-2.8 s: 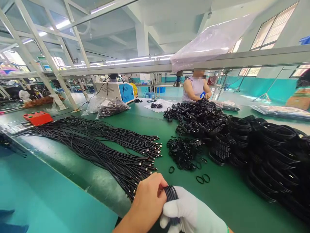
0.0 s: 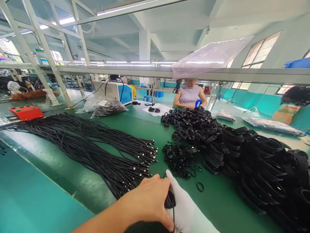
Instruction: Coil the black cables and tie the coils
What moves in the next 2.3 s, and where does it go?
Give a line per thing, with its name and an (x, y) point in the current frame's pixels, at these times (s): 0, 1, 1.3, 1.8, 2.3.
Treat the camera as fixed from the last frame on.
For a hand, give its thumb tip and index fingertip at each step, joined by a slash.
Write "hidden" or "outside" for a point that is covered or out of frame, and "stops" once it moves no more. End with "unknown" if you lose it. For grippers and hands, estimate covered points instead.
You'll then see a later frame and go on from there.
black cable: (170, 199) (175, 202) (170, 202) (165, 193) (167, 194)
left hand: (158, 223)/(159, 198) (153, 189)/(169, 186) (149, 185)/(163, 184) (148, 181)/(158, 177) (157, 184)/(162, 179)
right hand: (147, 214)/(146, 178) (162, 207)/(157, 208) (163, 196)/(153, 195) (162, 179)/(151, 186) (156, 195)/(149, 185)

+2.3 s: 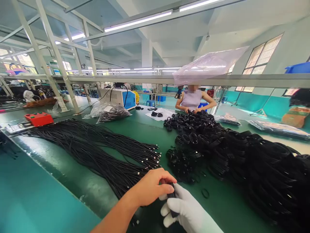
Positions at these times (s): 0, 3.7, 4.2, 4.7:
black cable: hidden (174, 199) (178, 205) (183, 212)
left hand: (161, 188)/(167, 184) (162, 186)/(163, 196) (155, 191)/(155, 195) (158, 197)/(155, 202)
right hand: (160, 200)/(153, 189) (164, 213)/(141, 215) (232, 165)/(226, 168) (179, 192)/(167, 193)

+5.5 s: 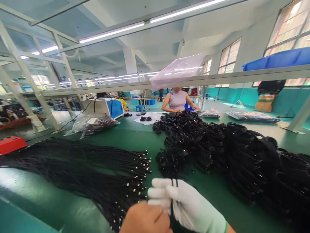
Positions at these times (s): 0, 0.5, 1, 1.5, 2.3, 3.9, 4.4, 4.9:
black cable: (173, 197) (175, 198) (168, 216) (178, 187) (165, 213) outside (176, 191) outside
left hand: (162, 217)/(151, 220) (137, 186)/(138, 195) (158, 216)/(148, 210) (141, 196)/(145, 202) unknown
right hand: (161, 188)/(154, 192) (166, 186)/(153, 181) (155, 216)/(140, 219) (166, 174)/(156, 167) (155, 195)/(144, 187) outside (158, 204)/(142, 211) (140, 213)/(128, 228)

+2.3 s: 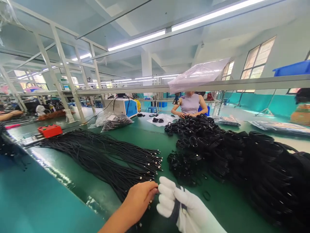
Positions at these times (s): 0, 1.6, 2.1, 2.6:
black cable: (176, 208) (175, 231) (190, 188) (159, 222)
right hand: (168, 190)/(156, 181) outside (173, 194)/(157, 198) (156, 199)/(143, 210)

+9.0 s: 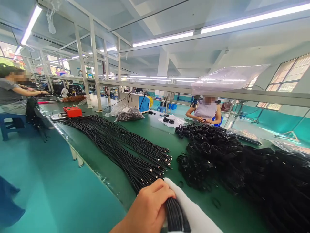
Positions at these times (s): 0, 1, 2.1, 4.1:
black cable: (176, 216) (180, 214) (183, 221) (192, 205)
left hand: (156, 200)/(168, 206) (155, 196)/(160, 196) (158, 203)/(166, 199) unknown

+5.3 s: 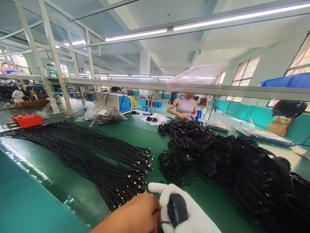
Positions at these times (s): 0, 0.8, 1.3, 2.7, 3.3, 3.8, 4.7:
black cable: (177, 210) (167, 209) (162, 208) (159, 200) (158, 204) (158, 205) (159, 198)
right hand: (152, 219)/(151, 201) (158, 199)/(145, 203) (156, 198)/(143, 201) (146, 217)/(141, 201) (145, 221)/(138, 198) (146, 212)/(139, 199) (146, 209)/(142, 193)

